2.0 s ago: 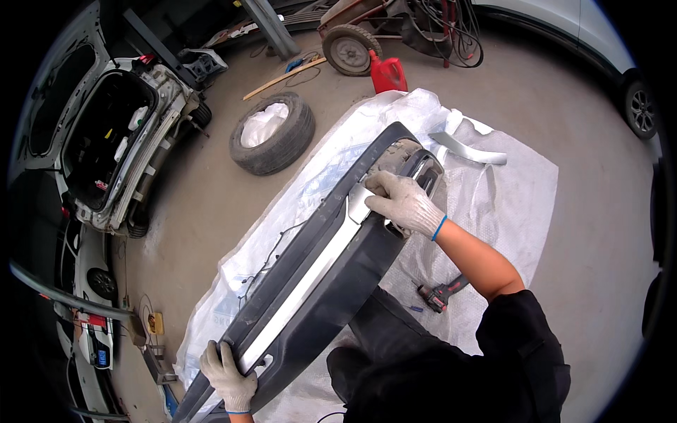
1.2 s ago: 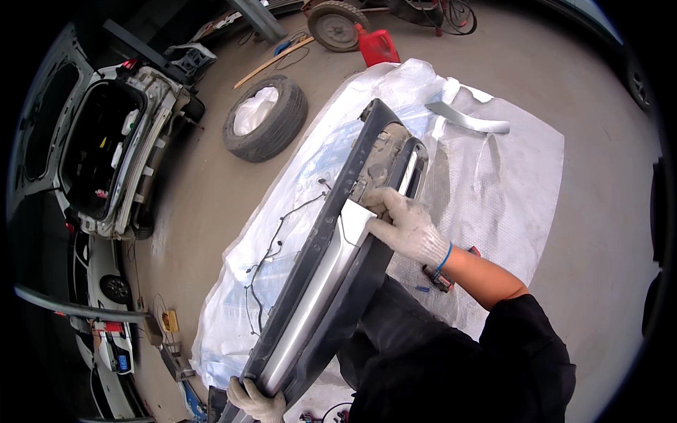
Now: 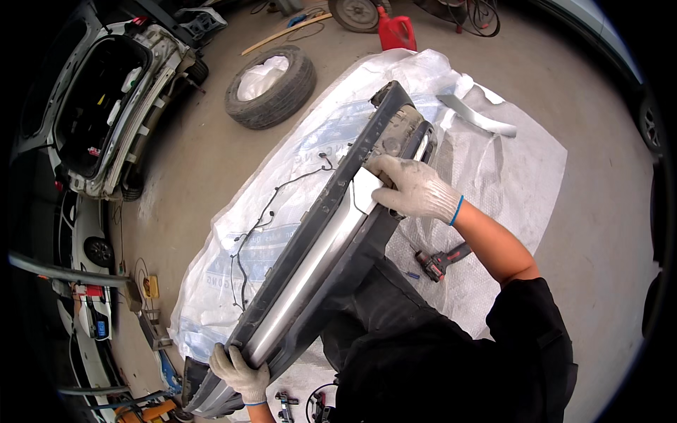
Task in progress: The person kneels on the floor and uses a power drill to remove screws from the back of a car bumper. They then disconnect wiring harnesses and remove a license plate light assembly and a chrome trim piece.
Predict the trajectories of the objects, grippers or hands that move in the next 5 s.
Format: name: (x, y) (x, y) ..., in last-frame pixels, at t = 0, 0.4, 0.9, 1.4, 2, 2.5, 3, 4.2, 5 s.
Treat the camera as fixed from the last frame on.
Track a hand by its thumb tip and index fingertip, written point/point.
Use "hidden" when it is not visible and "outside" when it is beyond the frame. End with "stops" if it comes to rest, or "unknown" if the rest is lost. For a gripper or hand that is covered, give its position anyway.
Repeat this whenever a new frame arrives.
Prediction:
black car bumper with silver trim: (317, 257) (318, 259) (316, 267) (317, 275) (319, 286) (298, 318) (307, 309) (303, 296) (324, 277)
left hand: (255, 365)/(227, 346) (257, 366)/(229, 347) (262, 365)/(234, 349) (266, 366)/(243, 355) (269, 365)/(248, 358) (301, 368)/(269, 359) (320, 356)/(294, 352) (266, 356)/(272, 354) (311, 323)/(310, 325)
right hand: (380, 193)/(373, 165) (376, 200)/(361, 161) (378, 192)/(351, 154) (383, 204)/(347, 175) (390, 214)/(361, 181) (396, 195)/(359, 167) (399, 173)/(368, 158) (382, 213)/(373, 195) (455, 283)/(471, 274)

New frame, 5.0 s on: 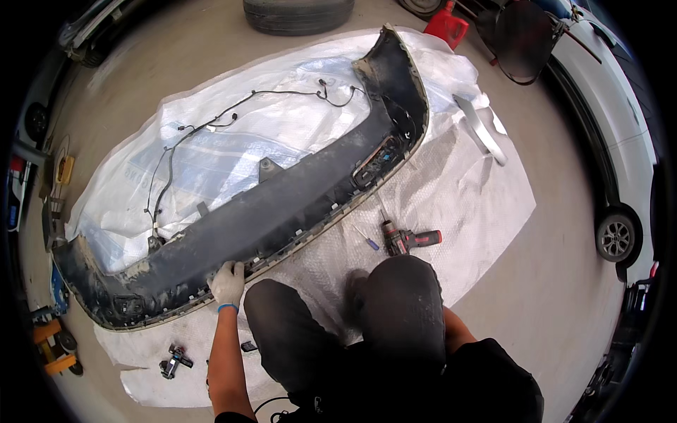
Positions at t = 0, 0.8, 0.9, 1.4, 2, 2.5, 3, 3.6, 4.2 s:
black car bumper with silver trim: (270, 211) (271, 215) (274, 215) (270, 215) (291, 201) (314, 179) (317, 188) (335, 172) (329, 178)
red and black power drill: (403, 240) (403, 240) (403, 240) (398, 242) (453, 211) (446, 208) stops
small blue-handled screwdriver: (370, 242) (369, 233) (371, 239) hidden hidden (391, 221) (394, 226) hidden hidden
left hand: (239, 264)/(235, 265) (235, 264)/(234, 267) (235, 265)/(234, 268) (236, 262)/(235, 265) (295, 240)/(292, 234) (351, 199)/(364, 199) (356, 213)/(366, 210) (343, 220)/(349, 219) (362, 211)/(368, 211)
right hand: (403, 269)/(418, 265) (369, 244)/(370, 238) (376, 247)/(376, 239) (424, 249)/(425, 238) (457, 222)/(465, 217) (376, 202)/(368, 207) (378, 228)/(372, 228) (394, 195)/(391, 199) (432, 150)/(436, 137)

